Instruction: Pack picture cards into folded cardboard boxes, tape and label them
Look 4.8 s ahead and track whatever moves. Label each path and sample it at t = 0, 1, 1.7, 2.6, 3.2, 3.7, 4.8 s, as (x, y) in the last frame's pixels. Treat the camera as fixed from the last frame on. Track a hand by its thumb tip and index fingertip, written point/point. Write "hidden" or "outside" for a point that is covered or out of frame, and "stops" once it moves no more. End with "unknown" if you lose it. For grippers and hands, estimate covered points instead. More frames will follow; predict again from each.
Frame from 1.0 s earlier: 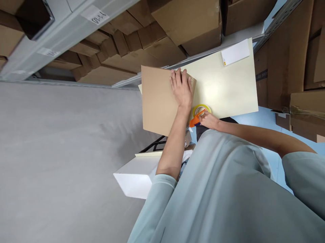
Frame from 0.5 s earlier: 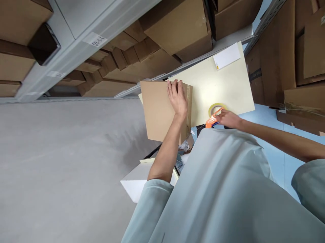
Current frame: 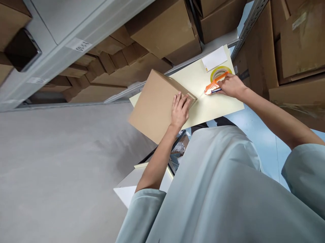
brown cardboard box: (160, 107) (156, 108) (155, 108) (159, 110) (136, 135) (148, 135) (162, 105)
orange and blue tape dispenser: (218, 80) (200, 107) (236, 96) (202, 90) (115, 30) outside hidden
left hand: (188, 106)/(192, 99) (188, 89)/(185, 84) (188, 108)/(188, 105) (197, 125)/(200, 123) (141, 83)/(109, 55) (69, 50)/outside (185, 113)/(180, 106)
right hand: (214, 91)/(220, 83) (202, 113)/(200, 109) (228, 106)/(234, 102) (197, 97)/(199, 95) (122, 52)/(125, 29) outside (198, 105)/(199, 107)

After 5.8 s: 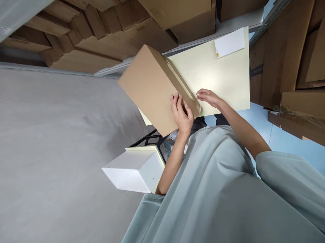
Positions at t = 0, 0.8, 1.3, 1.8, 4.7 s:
brown cardboard box: (157, 90) (158, 95) (155, 99) (163, 98) (175, 86)
left hand: (187, 104)/(181, 95) (186, 105)/(181, 95) (187, 104)/(183, 95) (156, 126)/(164, 121) (153, 112)/(150, 105)

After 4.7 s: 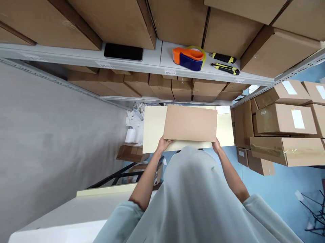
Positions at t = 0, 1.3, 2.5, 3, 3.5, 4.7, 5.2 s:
white shipping label: (223, 109) (223, 109) (223, 109) (223, 109) (223, 109) (230, 110) (230, 113)
left hand: (176, 138)/(171, 133) (179, 139)/(177, 134) (179, 113)/(171, 110) (224, 110)/(216, 108) (218, 112)/(217, 112) (223, 115)/(226, 107) (222, 115)/(226, 109)
right hand: (211, 134)/(206, 133) (217, 135)/(214, 131) (222, 114)/(219, 115) (225, 111)/(226, 109) (225, 112)/(226, 110) (234, 107)/(234, 109) (237, 113)/(234, 115)

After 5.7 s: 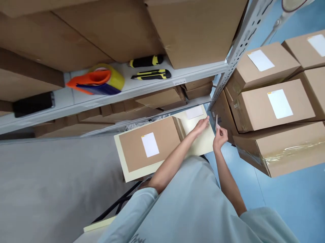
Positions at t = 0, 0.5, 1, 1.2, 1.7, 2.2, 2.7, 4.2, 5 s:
white shipping label: (217, 124) (159, 149) (135, 173) (127, 185) (106, 205) (115, 180) (124, 173) (121, 179) (105, 192)
left hand: (209, 117)/(209, 120) (154, 161)/(160, 163) (121, 187)/(130, 184) (112, 195)/(122, 191) (78, 219)/(101, 201) (106, 212)/(117, 202) (115, 204)/(123, 199) (60, 196)/(72, 196) unknown
right hand: (218, 127)/(216, 128) (162, 164)/(166, 160) (133, 180)/(133, 167) (125, 188)/(131, 185) (90, 212)/(117, 198) (102, 185)/(126, 178) (115, 175)/(137, 170) (122, 180)/(131, 179) (102, 203)/(110, 205)

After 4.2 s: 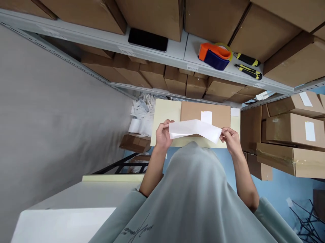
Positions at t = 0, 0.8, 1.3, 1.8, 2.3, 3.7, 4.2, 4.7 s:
white shipping label: (209, 131) (209, 133) (221, 115) (212, 119) (219, 125) (207, 128) (208, 122) (206, 120)
right hand: (222, 130)/(221, 133) (216, 137)/(216, 142) (218, 131)/(218, 132) (216, 135)/(213, 137) (227, 126)/(226, 129) (218, 134)/(218, 137) (215, 122)/(213, 125) (213, 121)/(212, 123)

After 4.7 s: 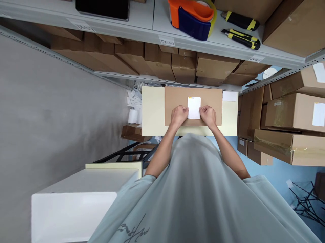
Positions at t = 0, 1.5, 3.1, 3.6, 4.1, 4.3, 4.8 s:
brown cardboard box: (193, 106) (193, 106) (193, 106) (191, 125) (230, 176) (248, 194) (261, 178)
white shipping label: (194, 108) (193, 109) (193, 109) (195, 110) (245, 167) (262, 189) hidden
left hand: (187, 109)/(188, 113) (192, 113)/(193, 100) (165, 125)/(157, 116) (161, 135)/(162, 123) (216, 176)/(212, 162) (244, 185)/(242, 173) unknown
right hand: (201, 108)/(200, 111) (192, 113)/(195, 99) (221, 123)/(228, 117) (222, 140)/(222, 126) (258, 209)/(258, 190) (267, 227)/(265, 212) (271, 198)/(265, 191)

